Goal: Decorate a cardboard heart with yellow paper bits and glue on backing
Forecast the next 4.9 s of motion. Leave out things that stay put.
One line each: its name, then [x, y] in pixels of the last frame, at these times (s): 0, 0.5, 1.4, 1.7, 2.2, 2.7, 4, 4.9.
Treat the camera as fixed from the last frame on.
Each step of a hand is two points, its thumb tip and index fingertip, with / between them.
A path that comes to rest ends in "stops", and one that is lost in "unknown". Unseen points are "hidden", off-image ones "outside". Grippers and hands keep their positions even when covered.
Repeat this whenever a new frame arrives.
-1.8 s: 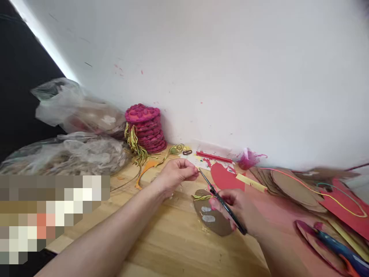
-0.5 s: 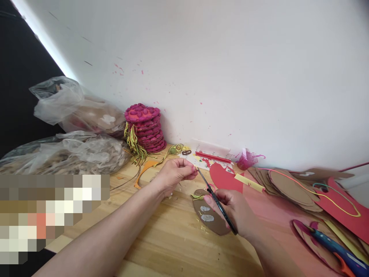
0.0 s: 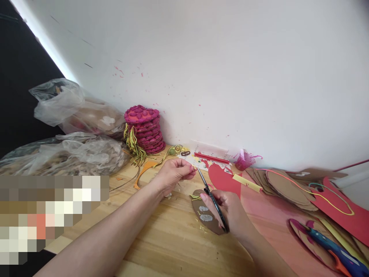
black scissors: [212, 197] [218, 186] [221, 185] [221, 186] [225, 184] stops
small yellow paper star: [195, 168] [203, 178] [207, 190] [207, 190] [210, 190] [210, 189] stops
left hand: [199, 167]/[191, 168] [205, 178]/[200, 180] [209, 191]/[204, 191] [208, 192]/[204, 194] [209, 182]/[207, 194] [211, 192]/[207, 192] [211, 187]/[205, 187] [210, 183]/[206, 189]
right hand: [200, 197]/[212, 210] [207, 190]/[208, 192] [208, 193]/[212, 197] [210, 192]/[211, 195] [212, 190]/[214, 191] [212, 188]/[213, 192] [211, 187]/[209, 191] [212, 186]/[212, 191]

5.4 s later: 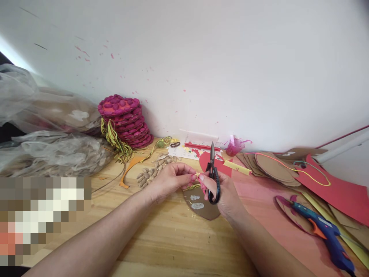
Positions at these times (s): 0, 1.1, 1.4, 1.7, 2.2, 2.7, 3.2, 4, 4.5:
black scissors: [213, 172] [204, 186] stops
small yellow paper star: [198, 175] [183, 158] stops
left hand: [200, 177]/[196, 176] [184, 157]/[180, 159] stops
right hand: [200, 175]/[202, 180] [192, 190]/[201, 198] [192, 190]/[201, 197] [194, 190]/[202, 197] [194, 191]/[204, 197] [194, 190]/[203, 197] [193, 191]/[201, 197] [194, 190]/[200, 197] [191, 186]/[199, 195]

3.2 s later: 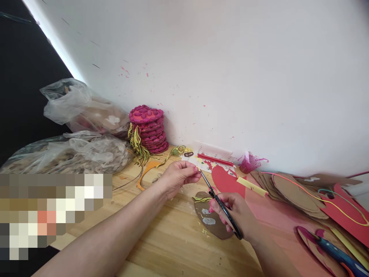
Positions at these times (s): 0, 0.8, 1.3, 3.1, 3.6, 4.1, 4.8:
black scissors: [219, 201] [219, 201] [216, 200] [235, 189] [216, 199] [211, 197] [244, 185]
small yellow paper star: [199, 170] [200, 171] [199, 170] [194, 171] [191, 163] hidden hidden
left hand: [202, 168]/[197, 170] [202, 168]/[196, 171] [201, 167]/[195, 169] [198, 171]/[191, 173] [192, 165]/[189, 167] [197, 151]/[195, 152] [201, 173]/[196, 177]
right hand: [207, 204]/[214, 212] [207, 204]/[213, 212] [205, 199]/[211, 210] [218, 183]/[217, 191] [208, 200]/[210, 205] [205, 201]/[209, 208] [231, 181]/[230, 190]

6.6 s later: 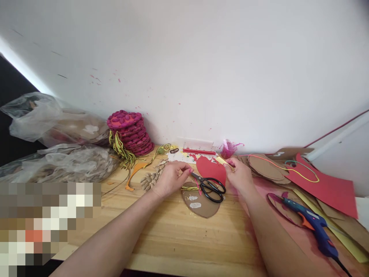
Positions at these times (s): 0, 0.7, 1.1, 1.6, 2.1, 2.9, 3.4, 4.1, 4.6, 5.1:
yellow paper strip: [224, 162] [200, 172] [200, 171] [205, 177] [199, 174] [206, 177] [208, 181] [213, 196] [200, 172] [201, 170]
left hand: [193, 170]/[193, 174] [197, 170]/[195, 168] [199, 176]/[198, 164] [200, 173]/[196, 170] [198, 170]/[192, 165] [198, 175]/[196, 176] [197, 176]/[194, 179] [203, 187]/[201, 189] [193, 170]/[190, 173] [196, 171]/[194, 174]
right hand: [226, 164]/[225, 164] [202, 173]/[204, 179] [205, 172]/[205, 174] [205, 169]/[204, 179] [200, 175]/[202, 180] [199, 178]/[199, 181] [201, 158]/[206, 166] unknown

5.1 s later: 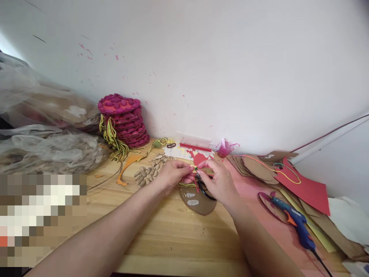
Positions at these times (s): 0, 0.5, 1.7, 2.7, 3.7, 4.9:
yellow paper strip: [201, 167] [200, 168] [198, 168] [215, 164] stops

